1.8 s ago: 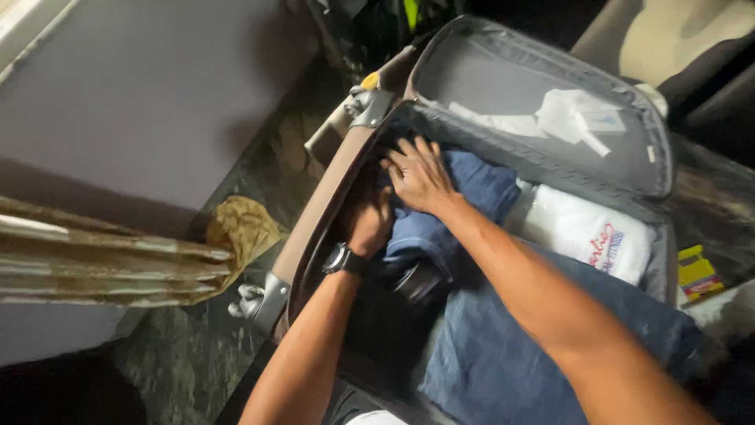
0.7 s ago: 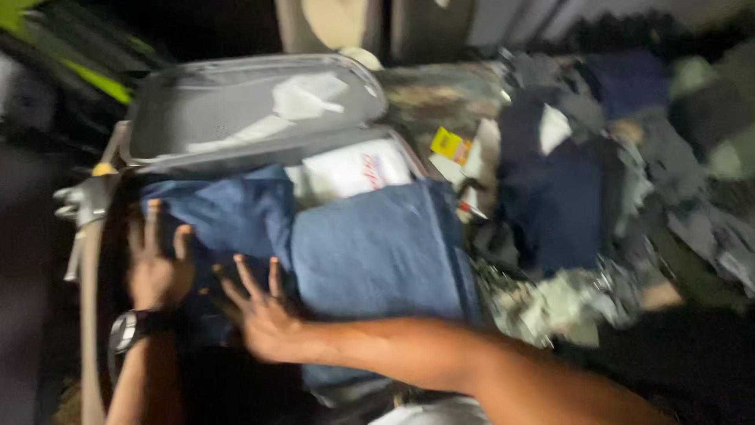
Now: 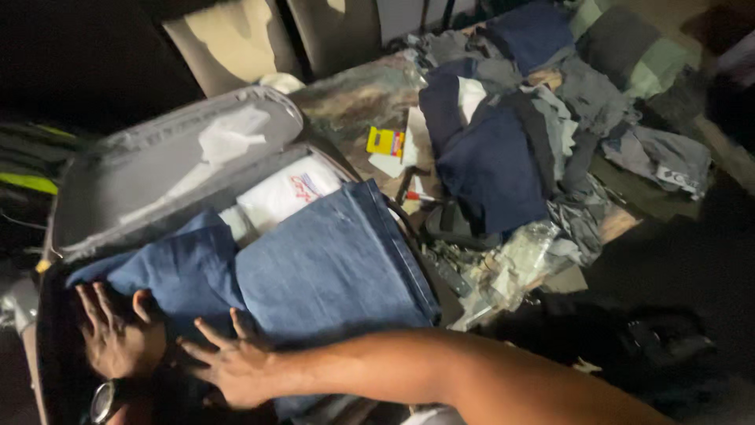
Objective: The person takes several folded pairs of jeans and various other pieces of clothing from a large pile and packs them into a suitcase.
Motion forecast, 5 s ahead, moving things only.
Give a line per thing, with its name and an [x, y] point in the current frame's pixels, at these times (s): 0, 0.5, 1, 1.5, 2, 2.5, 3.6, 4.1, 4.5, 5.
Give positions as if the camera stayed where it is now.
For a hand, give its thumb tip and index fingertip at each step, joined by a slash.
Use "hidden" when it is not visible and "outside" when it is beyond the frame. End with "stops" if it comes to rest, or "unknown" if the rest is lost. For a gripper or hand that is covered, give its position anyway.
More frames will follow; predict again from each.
navy folded garment: [493, 168] [493, 168] [493, 168] [475, 176] [490, 156] [444, 164] [392, 374] [341, 302] [263, 320] [226, 407]
left hand: [131, 301]/[90, 290] [239, 280]/[201, 268] [466, 179]/[456, 173] [450, 182]/[429, 180] [438, 155]/[434, 173] [400, 153]/[415, 151] [329, 410]/[299, 342] [227, 383]/[198, 310] [183, 356]/[156, 300] [169, 419]/[167, 395]
right hand: [205, 403]/[178, 368] [319, 349]/[304, 328] [498, 181]/[488, 181] [495, 168]/[515, 162] [518, 110]/[508, 105] [485, 105]/[480, 93] [511, 329]/[431, 311] [381, 273]/[367, 256] [295, 292]/[286, 284] [238, 396]/[245, 384]

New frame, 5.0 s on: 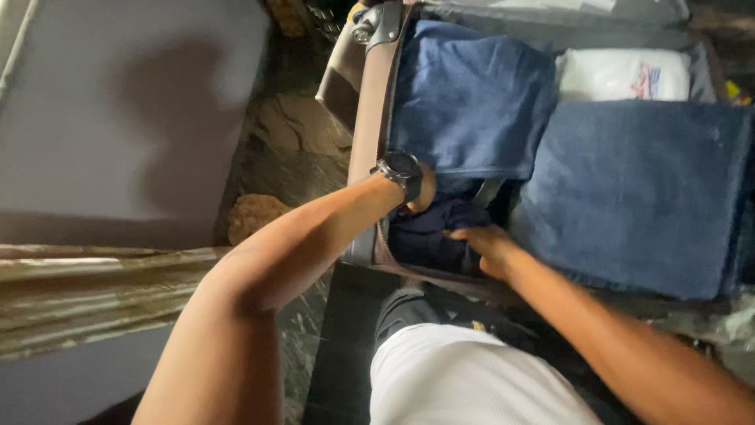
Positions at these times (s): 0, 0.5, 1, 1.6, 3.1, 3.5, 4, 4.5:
navy folded garment: [436, 234] [427, 246] [420, 241] [410, 223] hidden hidden hidden hidden
left hand: [409, 207]/[413, 190] [395, 242]/[385, 242] [405, 255]/[397, 255] [418, 238]/[417, 233] outside outside outside outside
right hand: [450, 234]/[449, 229] [433, 238]/[439, 234] [414, 253]/[422, 242] [404, 253]/[408, 240] outside outside outside outside

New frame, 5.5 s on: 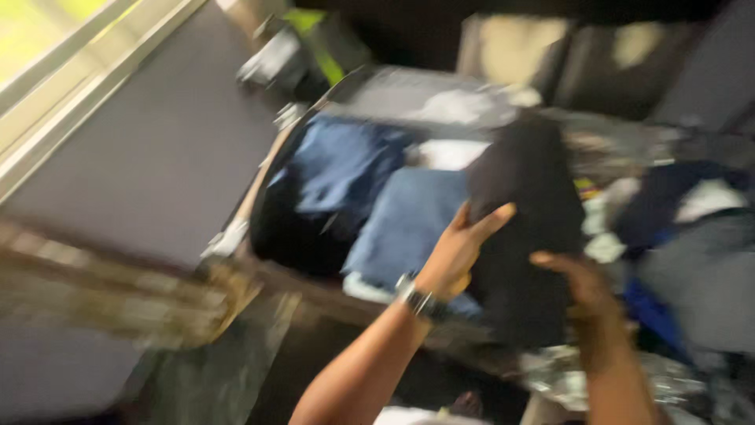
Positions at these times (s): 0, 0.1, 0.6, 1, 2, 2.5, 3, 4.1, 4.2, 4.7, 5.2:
black folded garment: [528, 224] [507, 207] [343, 221] [328, 234] [343, 255] [326, 254] [306, 227] hidden hidden hidden hidden
left hand: [505, 206]/[497, 188] [456, 180]/[451, 159] [289, 197]/[314, 170] [307, 209]/[306, 203] [315, 255]/[312, 251] [311, 257]/[307, 252] [303, 256]/[305, 256] [712, 248]/[717, 234] [739, 250]/[744, 232] [737, 235]/[747, 198] [730, 229]/[737, 211]
right hand: [539, 251]/[532, 237] [524, 240]/[517, 228] [367, 222]/[358, 206] [339, 233]/[343, 208] [352, 276]/[357, 272] [325, 276]/[332, 271] [298, 265]/[303, 257] outside outside outside outside

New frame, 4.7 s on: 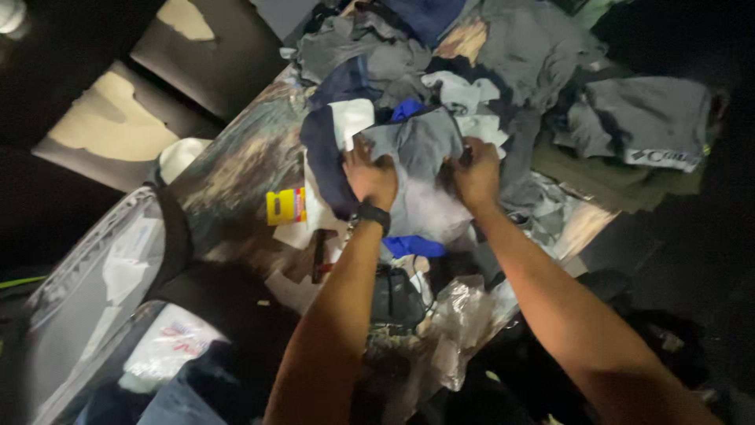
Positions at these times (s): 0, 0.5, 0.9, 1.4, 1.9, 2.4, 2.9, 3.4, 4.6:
gray folded garment: [419, 177] [420, 180] [409, 213] [300, 414] outside outside outside outside outside
left hand: [387, 158]/[358, 134] [380, 159]/[367, 145] [364, 204]/[330, 166] [216, 417]/[235, 388] outside outside outside outside outside
right hand: [450, 160]/[466, 140] [441, 159]/[450, 159] [413, 193]/[420, 150] [358, 375]/[353, 322] outside outside outside outside outside

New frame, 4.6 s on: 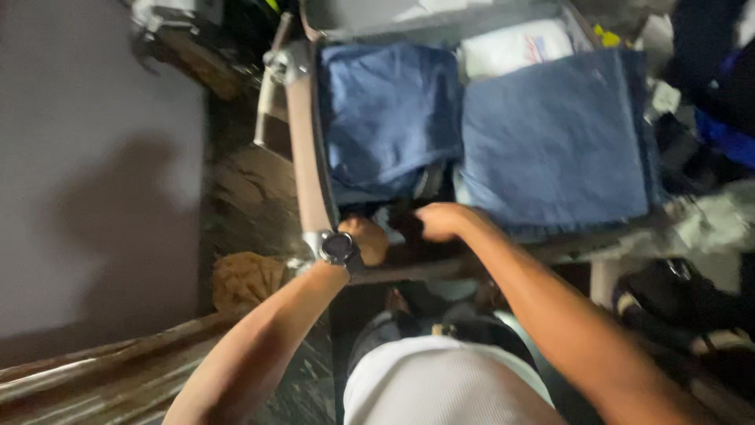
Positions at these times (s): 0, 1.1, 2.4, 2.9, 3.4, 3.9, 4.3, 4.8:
gray folded garment: [395, 230] hidden hidden hidden hidden hidden hidden [423, 280]
small black folded garment: [722, 65] [722, 65] outside outside outside [720, 137] [636, 164] [492, 186]
left hand: [376, 250]/[370, 247] outside outside outside outside outside [673, 141]/[651, 91] [496, 210]/[458, 111]
right hand: [426, 235]/[422, 226] outside outside outside outside outside [714, 132]/[645, 113] [527, 152]/[499, 156]

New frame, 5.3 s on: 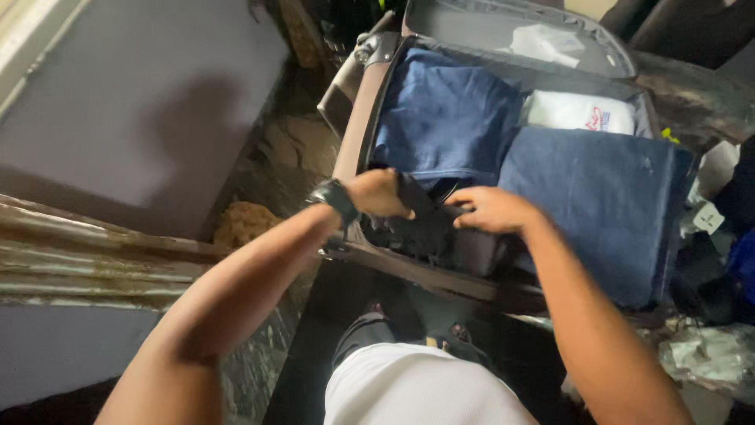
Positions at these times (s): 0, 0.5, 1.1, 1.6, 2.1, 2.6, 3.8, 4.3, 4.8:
small black folded garment: [434, 227] [431, 233] [406, 248] [423, 243] hidden hidden hidden hidden hidden
royal blue garment: [741, 266] [741, 266] [741, 266] [741, 266] [741, 266] [741, 266] outside outside outside
left hand: [412, 214]/[395, 195] [414, 228]/[410, 227] [394, 246]/[389, 246] [433, 231]/[430, 231] [694, 326]/[687, 323] outside outside outside outside
right hand: [459, 226]/[449, 207] [453, 243]/[446, 239] [428, 270]/[425, 266] [439, 269]/[432, 256] outside/[738, 276] outside outside outside outside

